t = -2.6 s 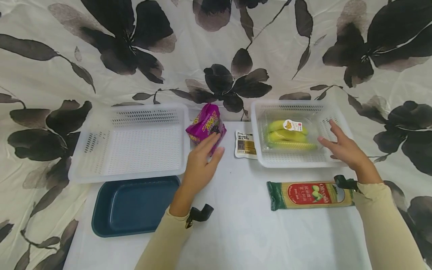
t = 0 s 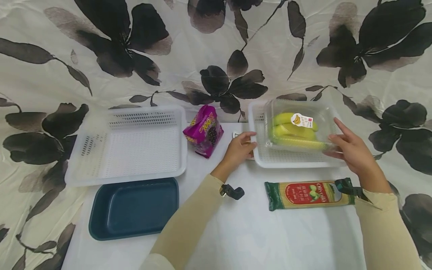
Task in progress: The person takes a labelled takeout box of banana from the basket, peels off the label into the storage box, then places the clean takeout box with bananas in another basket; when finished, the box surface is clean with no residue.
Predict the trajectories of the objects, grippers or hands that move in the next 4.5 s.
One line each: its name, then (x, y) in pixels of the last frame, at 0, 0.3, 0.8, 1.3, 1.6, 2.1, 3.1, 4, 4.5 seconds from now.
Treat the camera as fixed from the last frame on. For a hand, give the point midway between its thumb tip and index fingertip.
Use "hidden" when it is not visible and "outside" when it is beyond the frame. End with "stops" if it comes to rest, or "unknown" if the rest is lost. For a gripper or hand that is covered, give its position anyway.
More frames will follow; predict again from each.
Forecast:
clear plastic box of bananas: (299, 128) (298, 132) (287, 162) (268, 187) (257, 200) (238, 203) (220, 193) stops
white banana label sticker: (302, 121) (302, 125) (289, 154) (269, 178) (255, 190) (236, 197) (219, 188) stops
left hand: (250, 138) (249, 135) (248, 132) (249, 133) (249, 133) (248, 133) (248, 134) (249, 129) (216, 150)
right hand: (323, 125) (327, 130) (318, 152) (296, 172) (283, 181) (262, 188) (242, 184) (243, 184) (238, 177)

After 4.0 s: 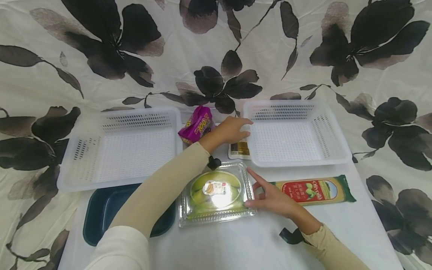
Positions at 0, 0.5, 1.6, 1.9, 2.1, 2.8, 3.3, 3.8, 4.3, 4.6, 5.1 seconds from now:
left hand: (244, 129) (211, 151) (194, 192) stops
right hand: (239, 184) (234, 177) (208, 189) (205, 185) (205, 185) (205, 184) (206, 183) (204, 183) (206, 184) (205, 181) (206, 180)

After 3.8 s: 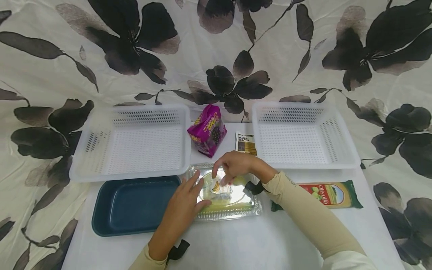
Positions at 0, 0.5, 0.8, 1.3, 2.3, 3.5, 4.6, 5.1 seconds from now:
white banana label sticker: (221, 186) (222, 186) (220, 183) (218, 182) (177, 193) (143, 202) (134, 206) (137, 209)
left hand: (201, 191) (202, 191) (202, 191) (201, 190) (83, 191) (98, 191) stops
right hand: (211, 181) (214, 182) (213, 178) (214, 178) (169, 188) (138, 200) (131, 203) (134, 206)

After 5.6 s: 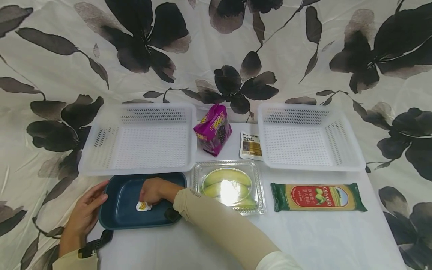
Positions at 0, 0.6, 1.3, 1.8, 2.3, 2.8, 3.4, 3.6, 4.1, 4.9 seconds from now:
left hand: (105, 187) (105, 187) (105, 187) (105, 187) (105, 187) (106, 181) (184, 178) (191, 180) (195, 185) (199, 183)

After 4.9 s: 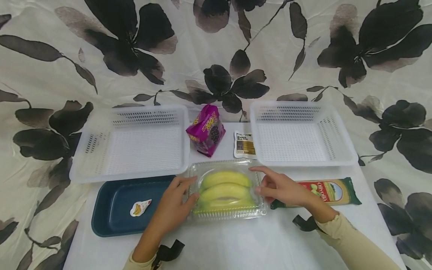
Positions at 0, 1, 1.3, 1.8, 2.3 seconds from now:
clear plastic box of bananas: (225, 191) (178, 157) (152, 144) (133, 138) hidden
left hand: (192, 185) (134, 155) (103, 138) (91, 130) unknown
right hand: (245, 180) (209, 146) (182, 138) (158, 135) unknown

